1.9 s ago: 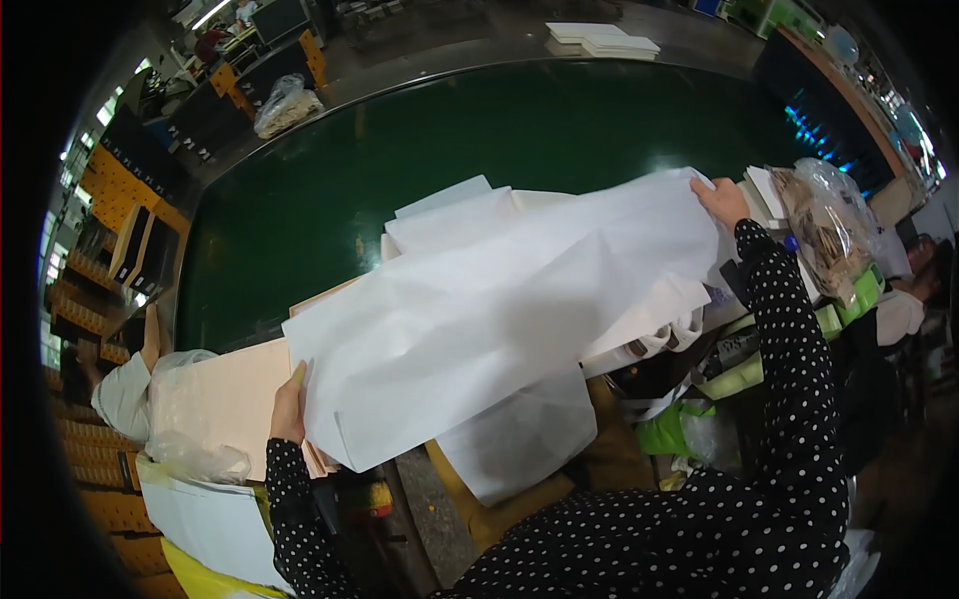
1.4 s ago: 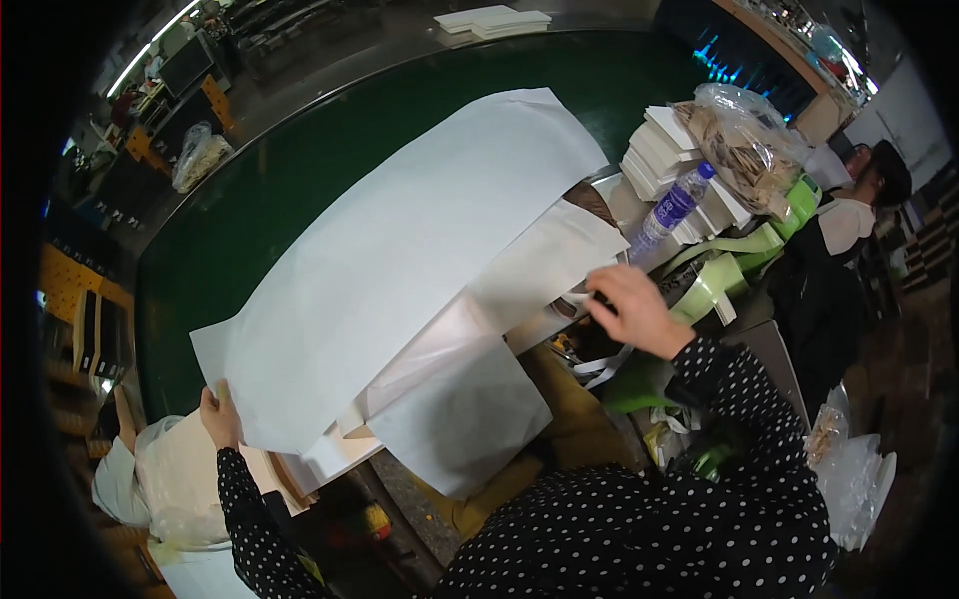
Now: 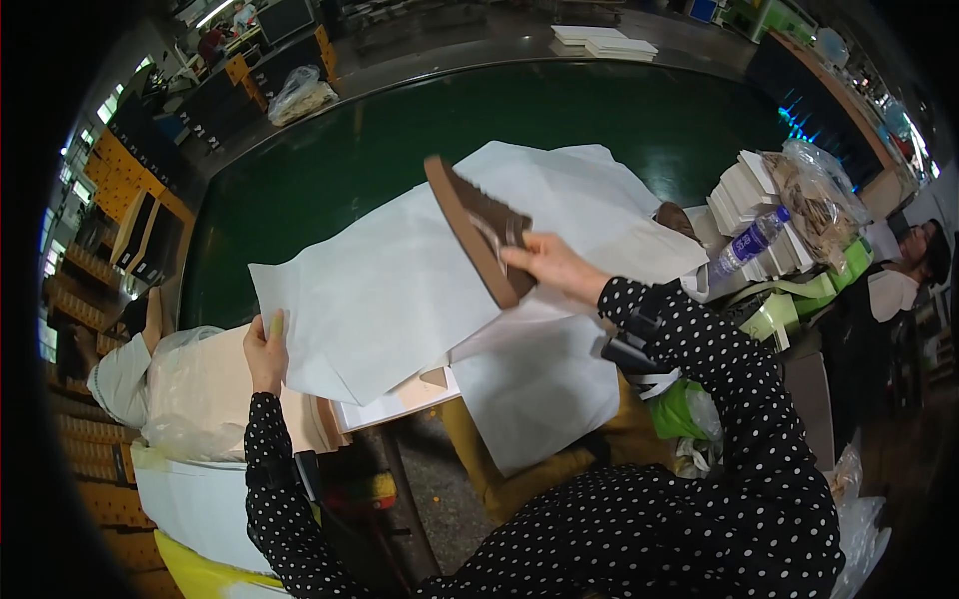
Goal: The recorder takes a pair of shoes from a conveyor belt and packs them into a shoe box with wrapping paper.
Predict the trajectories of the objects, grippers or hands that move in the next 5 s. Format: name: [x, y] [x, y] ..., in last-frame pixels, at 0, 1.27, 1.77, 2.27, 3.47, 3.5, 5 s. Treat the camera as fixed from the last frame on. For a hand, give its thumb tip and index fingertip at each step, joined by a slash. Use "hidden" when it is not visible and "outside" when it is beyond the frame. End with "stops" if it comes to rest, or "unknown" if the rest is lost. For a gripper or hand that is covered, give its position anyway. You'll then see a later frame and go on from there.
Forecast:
long white wrapping paper sheet: [427, 277] [528, 239] [542, 231] [561, 234] [543, 257] [545, 257] [591, 233]
brown suede shoe: [482, 232] [454, 286] [466, 276] hidden hidden hidden hidden
brown suede shoe: [677, 228] [677, 228] [677, 228] [677, 228] [676, 245] [680, 247] [499, 251]
left hand: [278, 313]/[283, 320] [365, 172]/[371, 180] [441, 153]/[444, 161] [461, 165]/[458, 176] [514, 249]/[502, 238] [510, 247]/[497, 237] [507, 206]/[459, 193]
right hand: [503, 254]/[499, 260] [461, 323]/[475, 326] [460, 322]/[464, 324] [466, 341]/[461, 333] [692, 292]/[699, 284] [696, 288]/[701, 280] [696, 245]/[701, 252]

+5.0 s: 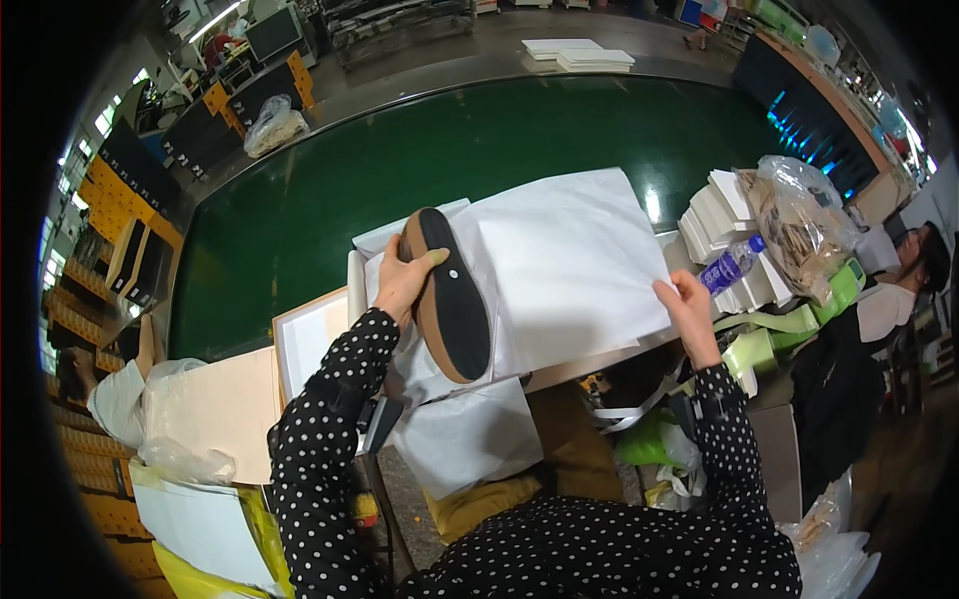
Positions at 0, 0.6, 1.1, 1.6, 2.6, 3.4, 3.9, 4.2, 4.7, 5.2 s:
long white wrapping paper sheet: [547, 270] [502, 251] [436, 297] [437, 322] [437, 322] hidden hidden hidden hidden hidden
white box-lining paper sheet: [472, 437] [472, 437] [472, 437] [457, 432] [398, 301] [411, 316] [424, 307] [430, 291] [423, 284] [436, 309]
brown suede shoe: [447, 295] [474, 301] hidden hidden hidden hidden hidden hidden hidden hidden
left hand: [444, 255]/[405, 237] [454, 256]/[441, 253] [403, 288]/[392, 256] [359, 244]/[336, 241] [350, 186]/[361, 200] [351, 193]/[360, 206] [340, 187]/[352, 192] [349, 193]/[358, 191] [339, 182]/[351, 178] [374, 311]/[378, 288]
right hand: [656, 286]/[661, 293] [530, 268]/[533, 245] [447, 352]/[438, 316] [556, 423]/[556, 408] [403, 403]/[379, 359] [453, 277]/[475, 271] [470, 261]/[471, 228] [467, 211]/[480, 176] [469, 210]/[474, 180] [512, 279]/[493, 266]

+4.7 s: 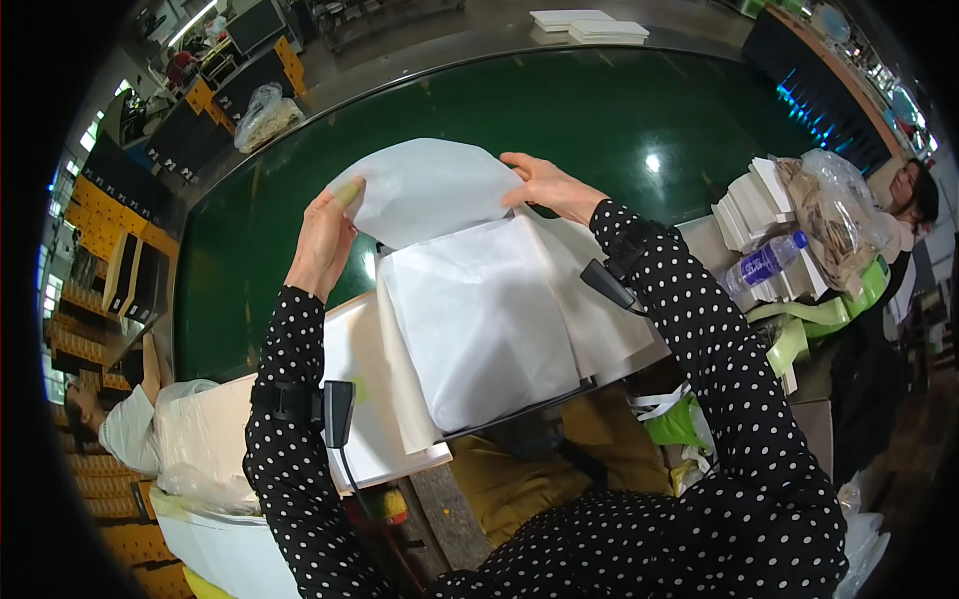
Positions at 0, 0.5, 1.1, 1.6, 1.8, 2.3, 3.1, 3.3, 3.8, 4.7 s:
white box-lining paper sheet: [472, 299] [476, 317] [478, 308] [478, 303] [473, 315] [477, 309] [475, 318] [479, 310] [483, 314] [487, 324]
left hand: [353, 178]/[365, 172] [410, 329]/[411, 300] [397, 249]/[378, 240] [366, 231]/[363, 228] [378, 242]/[353, 213] [401, 262]/[397, 225] [386, 254]/[405, 228] [383, 252]/[397, 228] [386, 273]/[401, 240] [435, 284]/[412, 260]
right hand: [504, 201]/[504, 165] [558, 277]/[538, 265] [503, 207]/[486, 189] [539, 255]/[522, 235] [554, 290]/[526, 272] [514, 219]/[510, 195] [475, 256]/[476, 233] [496, 247]/[494, 220] [530, 209]/[515, 196] [524, 257]/[521, 233]

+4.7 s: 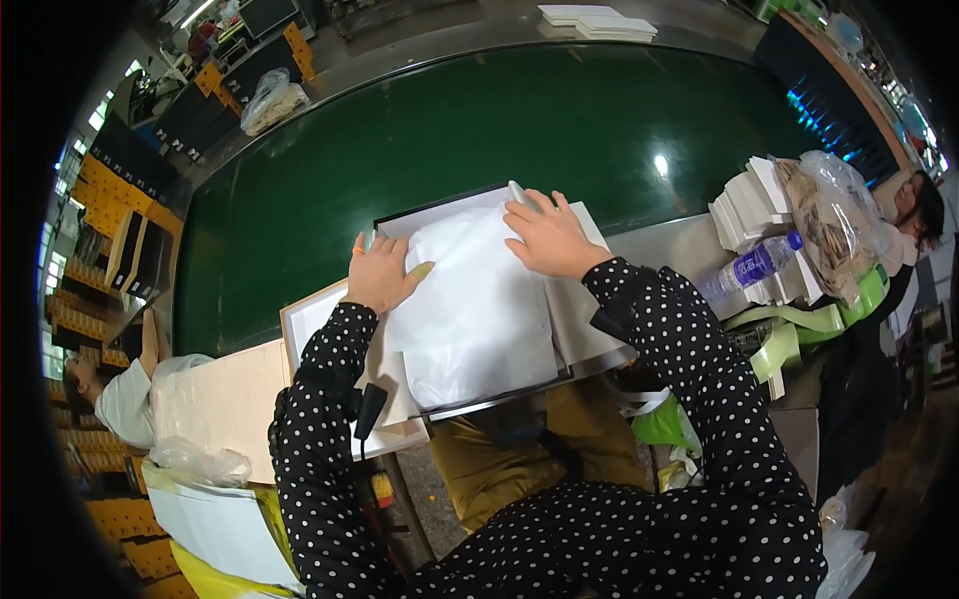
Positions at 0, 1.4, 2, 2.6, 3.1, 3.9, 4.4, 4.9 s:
peach printed tissue paper: [577, 314] [392, 332] [354, 324] [475, 286] [475, 291] [487, 288] [499, 283] [464, 295]
left hand: [423, 266]/[403, 242] [373, 360]/[365, 360] [304, 280]/[308, 290] [509, 312]/[485, 271] [522, 292]/[493, 249] [505, 264]/[480, 227] [509, 284]/[493, 243] [410, 282]/[383, 240]
right hand: [511, 242]/[509, 219] [583, 337]/[577, 309] [607, 347]/[602, 328] [624, 352]/[617, 342] [623, 379]/[615, 378] [598, 320]/[601, 296] [544, 265]/[537, 225] [466, 349]/[455, 306]

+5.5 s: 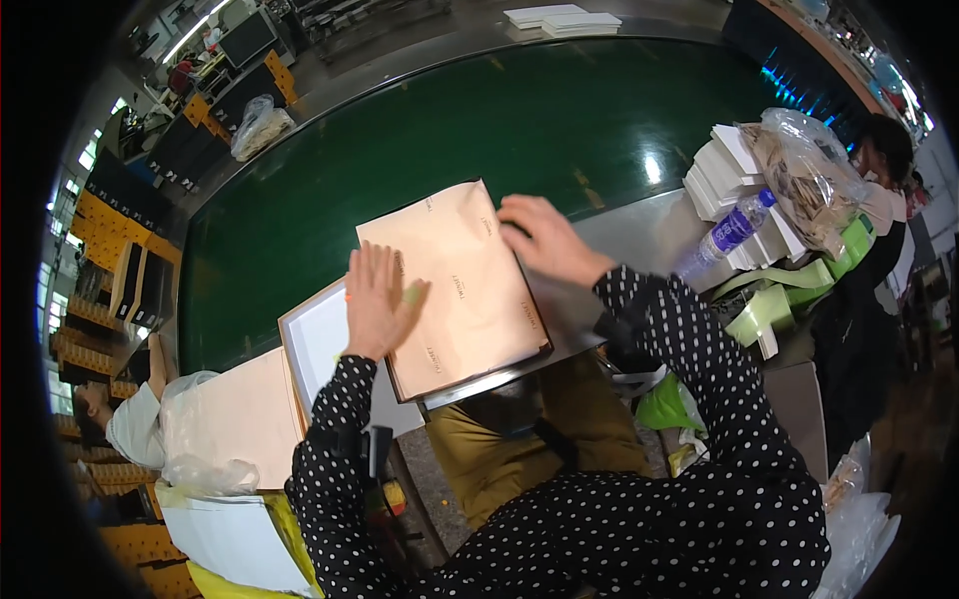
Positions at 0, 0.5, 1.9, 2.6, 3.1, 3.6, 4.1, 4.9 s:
peach printed tissue paper: [454, 288] [446, 292] [442, 291] [459, 265] stops
black TWINSET dust bag: hidden hidden [853, 330] [849, 323] [851, 326] [859, 318] [746, 238] [427, 298]
left hand: [417, 285]/[387, 249] [499, 350]/[487, 293] [398, 287]/[380, 254] [400, 259]/[384, 237] [392, 281]/[372, 259] [403, 281]/[383, 257] [469, 285]/[482, 261] [390, 301]/[404, 298]
right hand: [506, 232]/[504, 218] [471, 188]/[465, 180] [482, 290]/[479, 250] [832, 293]/[837, 302] [837, 303]/[839, 307] [857, 300]/[850, 304] [745, 187]/[737, 206] [489, 270]/[491, 248]

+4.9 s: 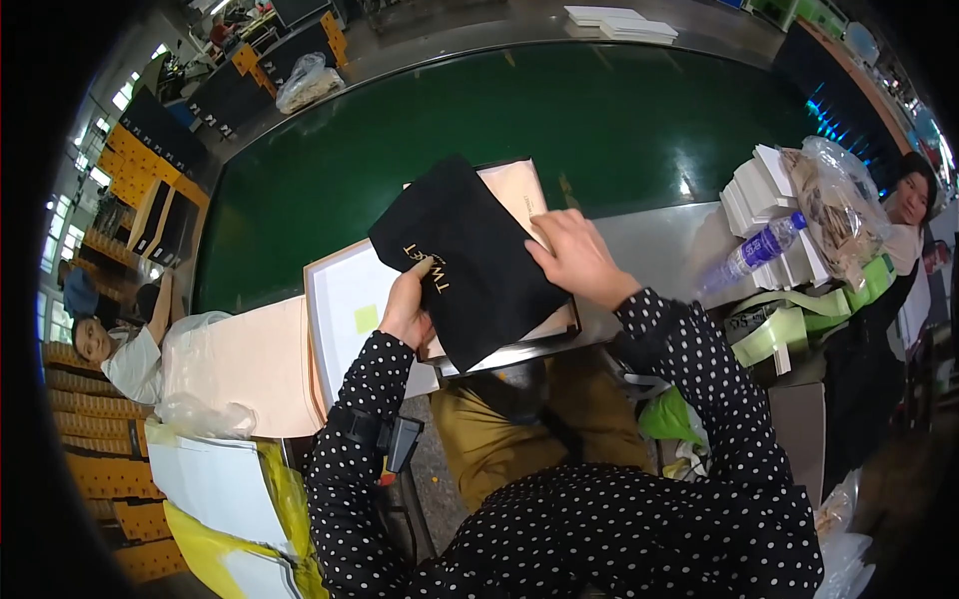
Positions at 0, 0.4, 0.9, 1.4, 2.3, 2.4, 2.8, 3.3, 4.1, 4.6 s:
tan shoe box lid with white interior: [360, 317] [360, 317] [360, 317] [360, 317] [360, 317] [360, 317] [368, 329] [318, 264] [456, 216] [510, 232]
left hand: [429, 260]/[443, 260] [423, 224]/[431, 222] [410, 210]/[428, 202] [425, 240]/[438, 235] [400, 300]/[385, 286] [404, 336]/[392, 333] [445, 384]/[439, 380] [260, 379]/[268, 368] [416, 276]/[433, 286] [445, 289]/[459, 301]
right hand: [534, 244]/[538, 224] [477, 190]/[496, 177] [468, 174]/[481, 184] [518, 185]/[519, 189] [475, 235]/[468, 194] [464, 264]/[450, 220] [469, 303]/[435, 271] [387, 201]/[385, 197] [454, 174]/[452, 184] [563, 182]/[559, 199]

